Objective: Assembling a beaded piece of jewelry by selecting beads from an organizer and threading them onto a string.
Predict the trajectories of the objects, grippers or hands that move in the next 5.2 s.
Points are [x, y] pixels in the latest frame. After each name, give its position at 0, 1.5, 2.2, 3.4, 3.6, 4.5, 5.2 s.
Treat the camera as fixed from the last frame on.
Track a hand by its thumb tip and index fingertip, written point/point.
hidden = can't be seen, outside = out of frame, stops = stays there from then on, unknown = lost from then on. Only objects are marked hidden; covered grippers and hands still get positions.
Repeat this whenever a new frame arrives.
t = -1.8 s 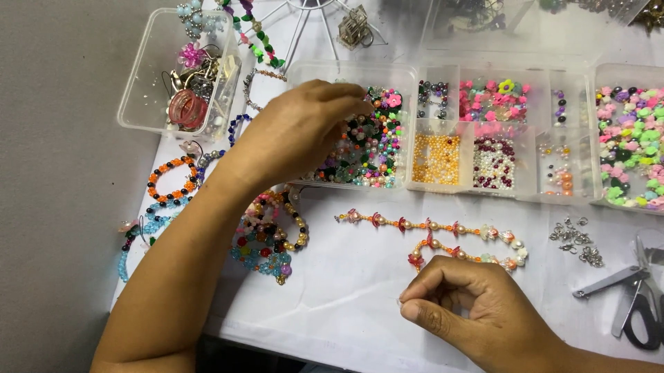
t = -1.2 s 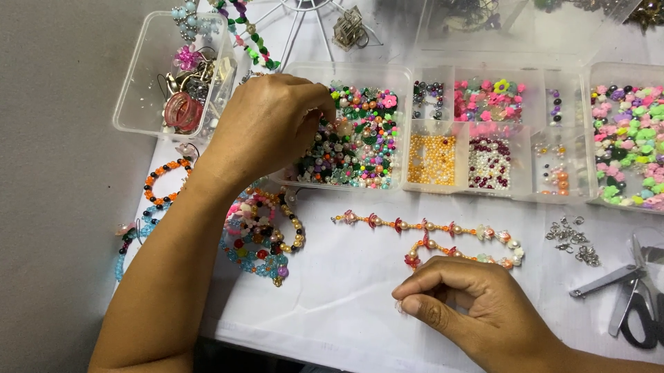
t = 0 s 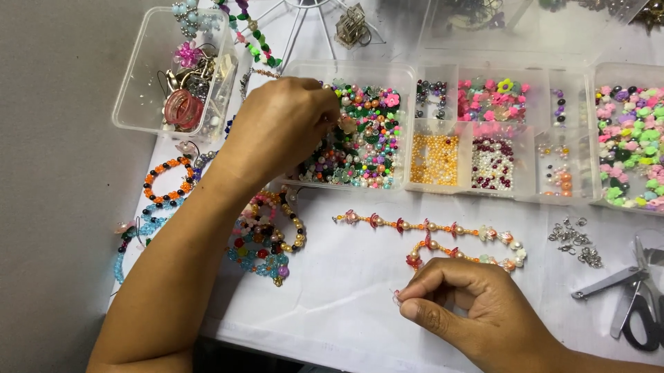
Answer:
left hand: [324, 109]/[326, 122] [322, 111]/[336, 97] [323, 117]/[331, 123] [320, 112]/[341, 115] [330, 118]/[342, 125] [336, 138]/[350, 155] [319, 111]/[334, 116]

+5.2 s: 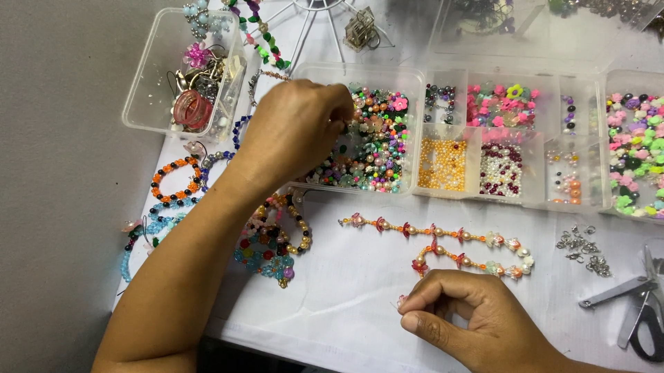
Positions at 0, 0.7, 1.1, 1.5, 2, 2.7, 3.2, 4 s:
orange and pink beaded strand: [463, 245] [463, 245] [463, 245] [463, 239] [450, 260] [444, 260] stops
small pearl bead: hidden hidden hidden [387, 136] [453, 224] [455, 234] stops
left hand: [328, 114]/[343, 118] [353, 121]/[362, 129] [355, 134]/[361, 139] [383, 135]/[384, 136] [449, 221]/[456, 223] [450, 231]/[455, 233] [453, 234]/[454, 238] [455, 235]/[457, 239]
right hand: [405, 318]/[403, 316] [405, 322]/[403, 319] [405, 321]/[403, 319] [430, 298]/[431, 293] [464, 262]/[464, 260] [461, 258]/[459, 260] [463, 260]/[464, 266] [462, 262]/[464, 268]

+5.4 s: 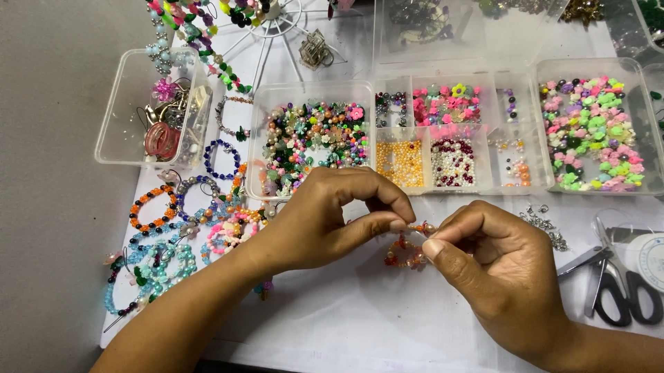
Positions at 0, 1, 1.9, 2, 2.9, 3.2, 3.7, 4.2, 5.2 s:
orange and pink beaded strand: [407, 252] [404, 251] [398, 255] [399, 255] [392, 241] [391, 243] [392, 242] [403, 246] [402, 254]
red translucent flower bead: hidden hidden hidden hidden hidden hidden hidden [389, 215] [407, 232]
left hand: [406, 223]/[408, 222] [413, 227]/[406, 220] [403, 230]/[408, 239] [400, 226]/[403, 232] [315, 135]/[313, 135] [288, 147]/[305, 155] [308, 152]/[311, 162] [388, 221]/[382, 206] [398, 234]/[397, 218]
right hand: [429, 246]/[432, 250] [422, 240]/[430, 254] [407, 243]/[414, 246] [405, 242]/[413, 248] [421, 257]/[421, 258] [419, 262]/[419, 264] [413, 262]/[415, 268] [426, 249]/[424, 249] [421, 248]/[420, 253]

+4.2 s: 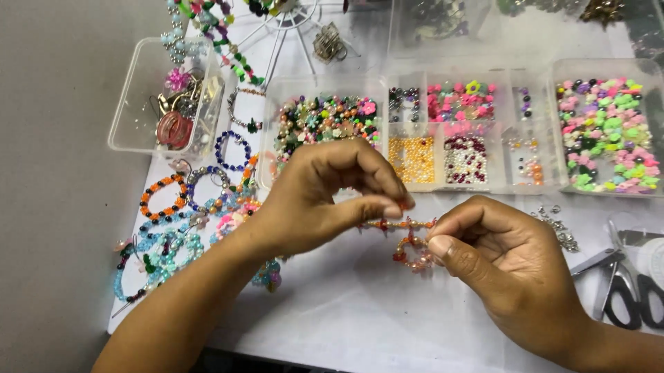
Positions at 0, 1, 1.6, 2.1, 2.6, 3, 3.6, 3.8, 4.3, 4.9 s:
orange and pink beaded strand: [413, 240] [412, 248] [413, 249] [411, 251] [411, 263] [415, 251] [422, 256] [429, 260] [443, 269] [443, 244]
red translucent flower bead: [403, 207] [419, 225] [420, 232] hidden hidden hidden hidden hidden hidden hidden
left hand: [401, 214]/[395, 198] [410, 227]/[409, 211] [413, 230]/[413, 215] [418, 226]/[417, 228] [425, 237]/[421, 235] [318, 235]/[313, 212] [336, 241]/[340, 239] [374, 255]/[380, 253] [441, 254]/[424, 226] [434, 263]/[379, 249]
right hand: [436, 244]/[434, 244] [432, 243]/[430, 248] [432, 243]/[431, 250] [430, 239]/[432, 236] [433, 242]/[428, 235] [436, 251]/[432, 248] [454, 249]/[449, 245] [452, 257]/[444, 250] [454, 259]/[442, 251] [447, 277]/[461, 261]

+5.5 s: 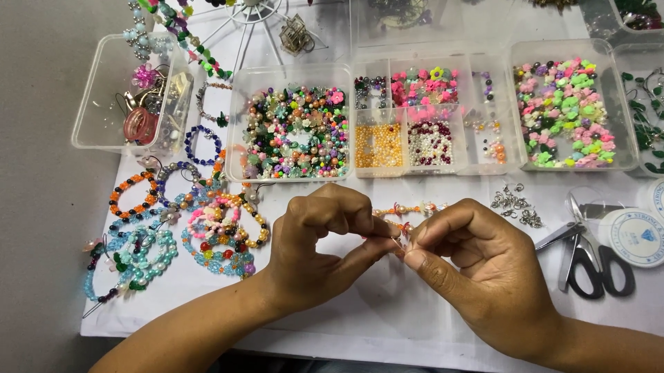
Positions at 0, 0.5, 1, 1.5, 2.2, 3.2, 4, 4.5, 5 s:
orange and pink beaded strand: [402, 220] [403, 219] [401, 221] [409, 226] [411, 227] [421, 274] [463, 239] [430, 234] [399, 219]
left hand: [393, 242]/[334, 230] [399, 257]/[354, 214] [397, 269]/[368, 217] [396, 277]/[395, 216] [401, 259]/[397, 206] [477, 289]/[462, 254] [445, 218]/[452, 217] [440, 196]/[437, 192] [416, 190]/[418, 186]
right hand: [412, 258]/[425, 248] [407, 258]/[417, 247] [403, 266]/[407, 260] [400, 281]/[396, 272] [411, 251]/[417, 253] [426, 252]/[413, 245] [501, 163]/[503, 161] [441, 192]/[429, 175] [419, 215]/[416, 216]

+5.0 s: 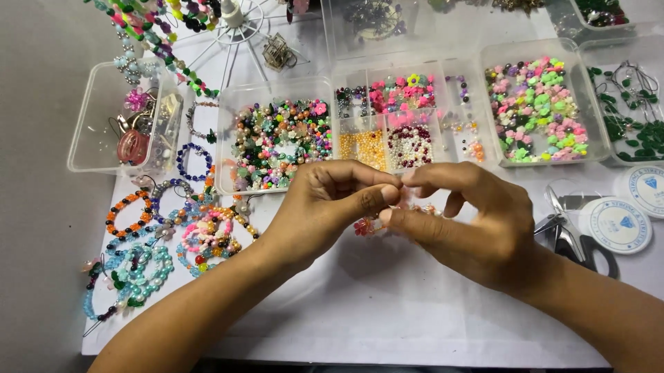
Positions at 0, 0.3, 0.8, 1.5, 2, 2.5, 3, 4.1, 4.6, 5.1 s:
orange and pink beaded strand: [379, 221] [362, 225] [372, 227] [400, 215] [396, 217] [395, 225] [413, 231] [411, 225] [397, 239] [295, 201]
left hand: [392, 192]/[395, 188] [391, 196]/[397, 193] [389, 202]/[394, 199] [389, 216]/[371, 207] [390, 221]/[385, 201] [393, 221]/[395, 216] [389, 233]/[395, 231] [382, 213]/[387, 208] [395, 218]/[396, 219] [282, 136]/[247, 120]
right hand: [397, 216]/[393, 217] [389, 207]/[382, 218] [379, 221]/[380, 217] [412, 212]/[417, 217] [407, 216]/[412, 220] [403, 219]/[408, 219] [396, 239]/[385, 236] [488, 194]/[499, 188] [403, 231]/[394, 194] [318, 130]/[315, 111]

